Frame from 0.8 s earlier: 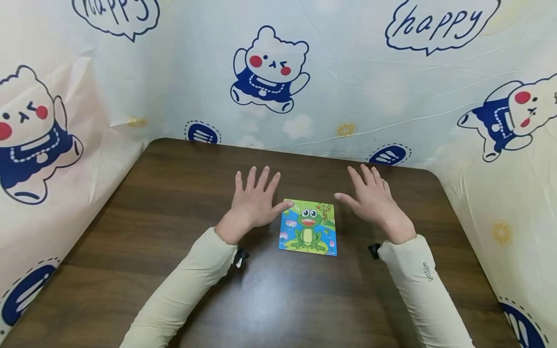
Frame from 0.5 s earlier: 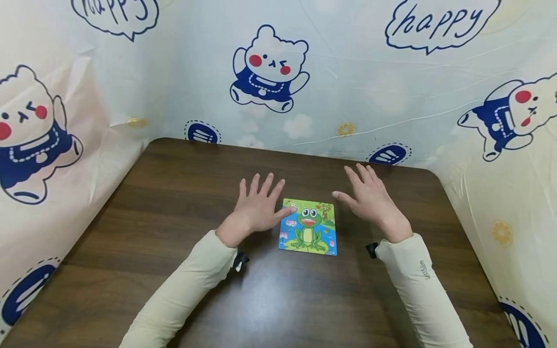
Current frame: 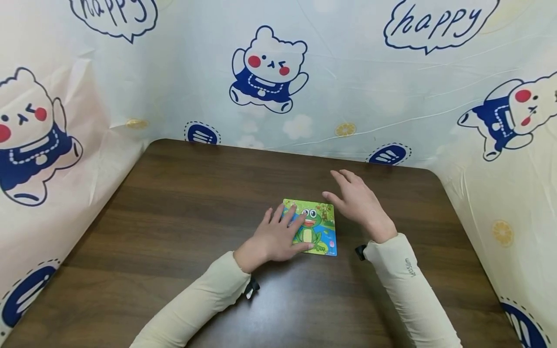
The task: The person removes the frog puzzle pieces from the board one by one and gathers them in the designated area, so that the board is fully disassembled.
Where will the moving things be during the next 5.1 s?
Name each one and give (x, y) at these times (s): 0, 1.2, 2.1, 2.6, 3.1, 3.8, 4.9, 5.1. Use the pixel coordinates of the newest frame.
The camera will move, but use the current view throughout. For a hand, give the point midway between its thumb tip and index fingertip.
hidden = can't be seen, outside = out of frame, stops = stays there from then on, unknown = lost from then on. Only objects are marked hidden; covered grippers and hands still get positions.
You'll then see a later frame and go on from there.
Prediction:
green and blue corner puzzle piece: (294, 209) (294, 209) (294, 209) (294, 209) (291, 208) (292, 206) (310, 196) (317, 194)
left hand: (301, 229) (308, 247) unknown
right hand: (321, 182) (289, 199) (284, 204) (285, 201) (286, 201) (288, 199) (302, 188) (309, 185)

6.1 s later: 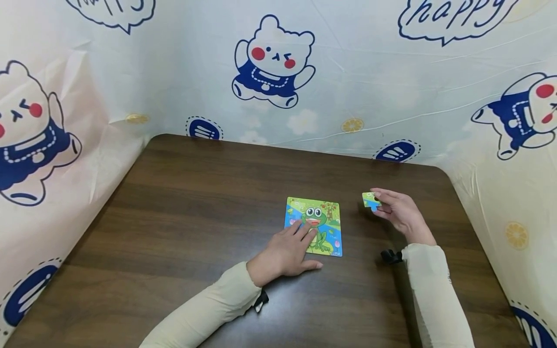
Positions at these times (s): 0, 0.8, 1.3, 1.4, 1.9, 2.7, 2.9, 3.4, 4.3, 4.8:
green and blue corner puzzle piece: (370, 200) (374, 207) (373, 210) stops
right hand: (364, 192) (370, 198) (369, 201) (370, 202) (374, 203) (360, 195) (348, 193) (330, 190) (315, 195) (313, 200)

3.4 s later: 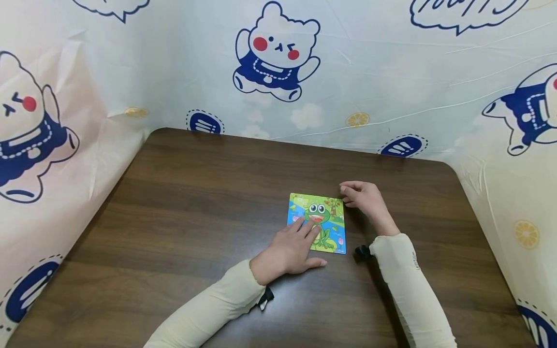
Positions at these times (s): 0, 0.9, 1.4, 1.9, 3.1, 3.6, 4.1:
right hand: (333, 187) (319, 192) (316, 196) (312, 199) (309, 203) stops

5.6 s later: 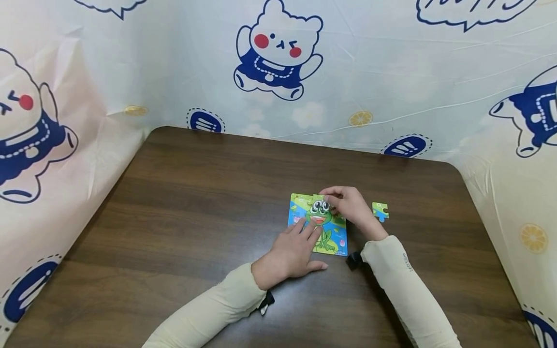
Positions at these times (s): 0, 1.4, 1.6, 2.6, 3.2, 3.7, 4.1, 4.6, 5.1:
frog eyes puzzle piece: (320, 204) (364, 195) (375, 195) (418, 198) (426, 197) (424, 199) (418, 203) (410, 212) (408, 215)
right hand: (315, 196) (357, 186) (368, 187) (415, 191) (422, 191) (421, 192) (417, 196) (408, 204) (411, 204)

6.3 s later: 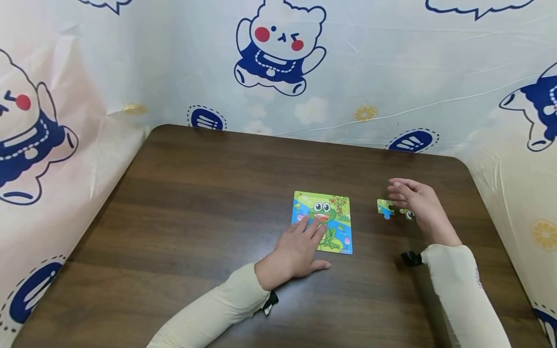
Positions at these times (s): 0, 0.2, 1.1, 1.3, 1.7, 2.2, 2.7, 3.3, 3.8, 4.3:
right hand: (386, 181) (369, 177) (340, 170) (340, 173) (336, 192) (334, 193) (328, 193) (328, 197) stops

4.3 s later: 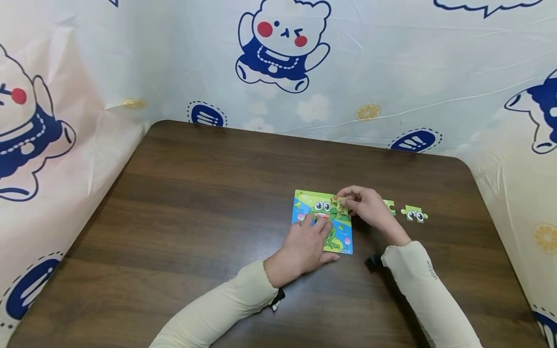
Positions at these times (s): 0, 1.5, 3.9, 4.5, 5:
green puzzle piece with brown pattern: (342, 206) (390, 184) hidden (448, 217) (447, 220)
right hand: (332, 198) (385, 175) unknown

